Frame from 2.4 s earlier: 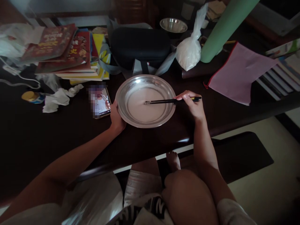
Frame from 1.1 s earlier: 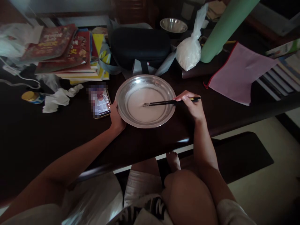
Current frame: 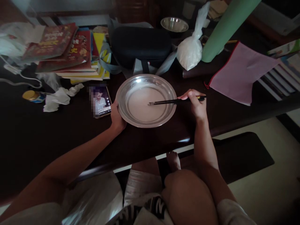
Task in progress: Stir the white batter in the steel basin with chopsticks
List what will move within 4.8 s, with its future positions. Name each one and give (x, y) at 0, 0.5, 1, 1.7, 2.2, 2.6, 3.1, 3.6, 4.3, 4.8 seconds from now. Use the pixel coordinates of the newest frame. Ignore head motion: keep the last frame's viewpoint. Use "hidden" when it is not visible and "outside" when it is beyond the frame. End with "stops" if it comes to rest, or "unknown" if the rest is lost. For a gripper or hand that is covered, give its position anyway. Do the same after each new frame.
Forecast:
pair of black chopsticks: (178, 101) (172, 102) (177, 101) (176, 103) (174, 100) (177, 100) (172, 103) (178, 100) (178, 101) (172, 102)

